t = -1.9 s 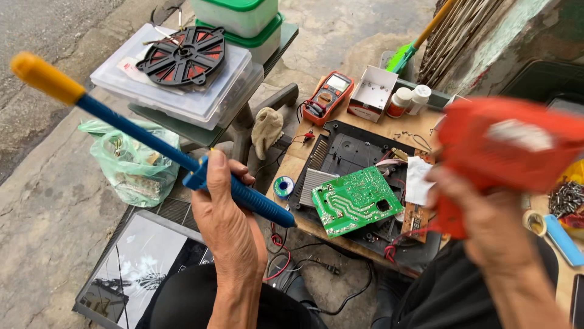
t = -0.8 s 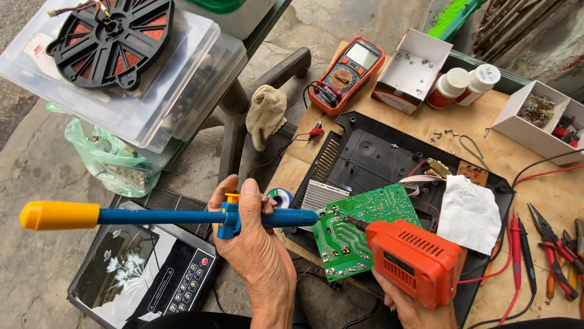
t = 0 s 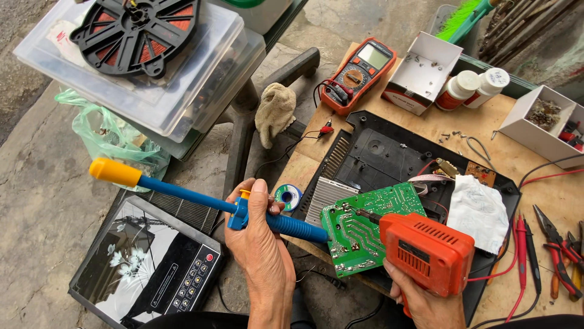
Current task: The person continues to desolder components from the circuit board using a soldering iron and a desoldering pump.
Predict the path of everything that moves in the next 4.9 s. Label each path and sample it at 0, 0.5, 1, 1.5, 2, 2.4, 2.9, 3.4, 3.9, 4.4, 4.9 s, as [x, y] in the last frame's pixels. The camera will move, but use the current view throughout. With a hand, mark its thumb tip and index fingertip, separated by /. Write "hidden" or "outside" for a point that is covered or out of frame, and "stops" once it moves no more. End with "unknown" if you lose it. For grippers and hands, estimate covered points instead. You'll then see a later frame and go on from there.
blue and yellow desoldering pump: [224, 207] [219, 213] [217, 213] [224, 213] [222, 212] [222, 211] [256, 200] [308, 218] stops
orange soldering gun: [425, 250] [408, 251] [407, 249] [408, 248] [409, 248] [408, 248] [410, 249] [413, 249] [409, 250] [387, 264] [379, 273]
left hand: [258, 184]/[252, 184] [256, 188]/[251, 190] [256, 189]/[250, 191] [259, 190]/[253, 189] [259, 188]/[252, 188] [259, 188]/[251, 188] [287, 190]/[277, 190] [328, 218]/[315, 219] stops
right hand: [388, 266]/[392, 270] [379, 273]/[387, 252] [378, 267]/[386, 248] [378, 264]/[385, 247] [378, 264]/[385, 249] [377, 264]/[383, 251] [379, 263]/[384, 253] [382, 263]/[385, 256] [378, 267]/[396, 232] [382, 284]/[385, 259] [388, 281]/[381, 254]

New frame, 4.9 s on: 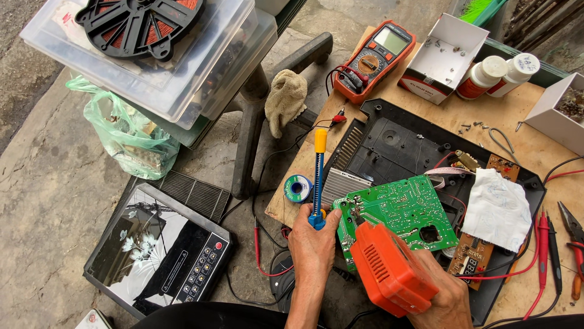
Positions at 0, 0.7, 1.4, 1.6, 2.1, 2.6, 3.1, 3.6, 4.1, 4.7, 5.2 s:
blue and yellow desoldering pump: [317, 212] [315, 211] [313, 211] [314, 212] [314, 212] [269, 173] [273, 155] [277, 153] [274, 151] [247, 154] [243, 180]
orange soldering gun: [391, 268] [394, 268] [428, 244] [430, 244] [429, 243] [428, 244] [427, 242] [427, 243] [426, 244] [478, 255] [444, 258]
left hand: [338, 211]/[327, 213] [335, 210]/[326, 211] [334, 209]/[327, 212] [335, 209]/[327, 212] [334, 209]/[326, 211] [322, 159]/[308, 156] [316, 133]/[307, 140] [312, 132]/[306, 141] [308, 129]/[302, 141] [279, 130]/[274, 141] [281, 161]/[270, 162]
right hand: [400, 276]/[394, 248] [402, 273]/[399, 242] [395, 269]/[406, 248] [396, 270]/[403, 253] [394, 260]/[404, 251] [394, 261]/[399, 263] [392, 260]/[396, 256] [392, 261]/[396, 256] [391, 262]/[395, 254] [425, 257]/[420, 246] [418, 276]/[428, 246]

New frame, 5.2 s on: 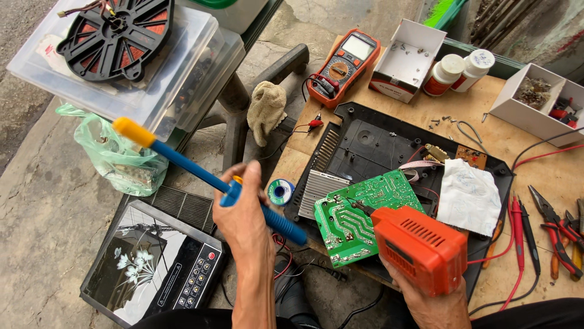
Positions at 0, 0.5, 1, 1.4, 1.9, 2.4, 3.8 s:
blue and yellow desoldering pump: [221, 186] [292, 220] [324, 229] [376, 326] [368, 327] [356, 317] [232, 208]
orange soldering gun: [420, 247] [415, 264] [492, 229] outside [547, 256] [508, 252] [425, 245]
left hand: [255, 166]/[246, 168] [311, 210]/[306, 208] [330, 240]/[325, 206] outside/[390, 290] outside/[374, 312] [395, 322]/[385, 304] [259, 187]/[264, 194]
right hand: [399, 267]/[404, 236] [445, 256]/[413, 249] [432, 239]/[449, 217] [524, 215]/[539, 190] [463, 260]/[458, 240] [435, 257]/[427, 236] [394, 269]/[404, 257]

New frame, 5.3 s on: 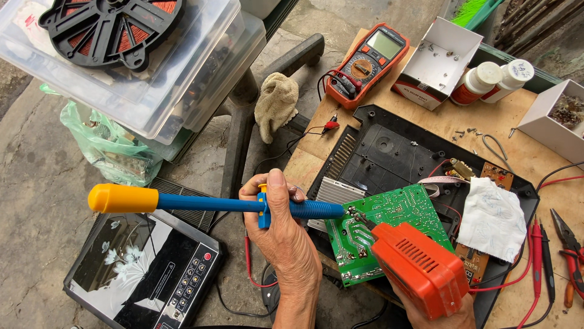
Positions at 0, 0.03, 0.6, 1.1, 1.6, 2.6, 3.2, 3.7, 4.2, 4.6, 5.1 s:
blue and yellow desoldering pump: [242, 206] [242, 205] [244, 203] [247, 199] [249, 197] [248, 195] [250, 189] [251, 189] [283, 204] [312, 239] [321, 254]
orange soldering gun: [419, 268] [419, 268] [417, 268] [419, 269] [416, 268] [426, 262] [428, 261] [432, 257] [436, 256] [437, 253] [442, 272]
left hand: [272, 174]/[273, 182] [273, 174]/[273, 180] [273, 173]/[273, 180] [276, 170]/[276, 176] [277, 169]/[279, 175] [275, 167]/[277, 174] [279, 164]/[278, 169] [278, 164]/[278, 170] [309, 192]/[302, 200] [332, 232]/[328, 237] [341, 243]/[339, 248]
right hand: [391, 272]/[398, 250] [391, 272]/[404, 255] [393, 273]/[399, 260] [399, 280]/[421, 269] [395, 288]/[420, 264] [393, 273]/[400, 245] [395, 276]/[408, 242] [396, 278]/[393, 280] [395, 267]/[397, 277] [399, 260]/[391, 273] [397, 273]/[383, 287]

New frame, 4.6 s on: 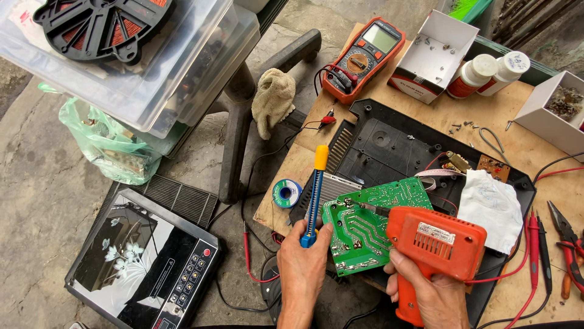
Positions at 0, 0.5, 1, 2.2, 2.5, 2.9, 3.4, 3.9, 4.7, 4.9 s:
blue and yellow desoldering pump: [309, 233] [319, 248] [318, 247] [318, 248] [318, 247] [329, 251] stops
orange soldering gun: [433, 245] [438, 264] [426, 268] [422, 273] [419, 275] [416, 279] stops
green circuit board: [377, 225] [388, 230] [388, 231] [387, 232] [387, 232] [390, 230] [389, 227] stops
left hand: [329, 226]/[325, 231] [338, 236]/[336, 242] [336, 237]/[335, 241] [336, 239]/[335, 244] [335, 239]/[334, 245] [358, 244]/[335, 246] [343, 242]/[335, 246] stops
right hand: [395, 252]/[388, 266] [394, 265]/[380, 280] [385, 265]/[377, 267] [383, 267]/[375, 266] [379, 268]/[371, 269] [373, 271]/[366, 271] stops

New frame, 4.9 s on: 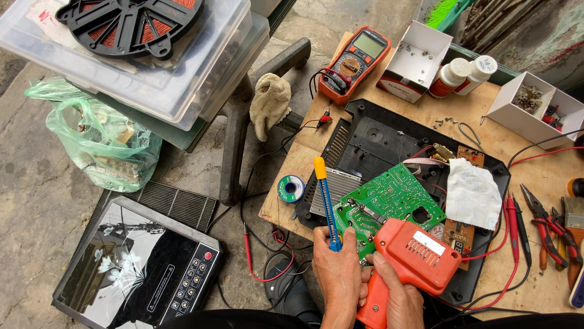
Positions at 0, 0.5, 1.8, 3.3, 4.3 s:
orange soldering gun: [415, 258] [415, 257] [416, 256] [428, 243] [417, 245]
right hand: [377, 256]/[368, 257] [374, 257]/[365, 263] [378, 255]/[370, 254] [394, 249]/[381, 260] [386, 256]/[402, 227]

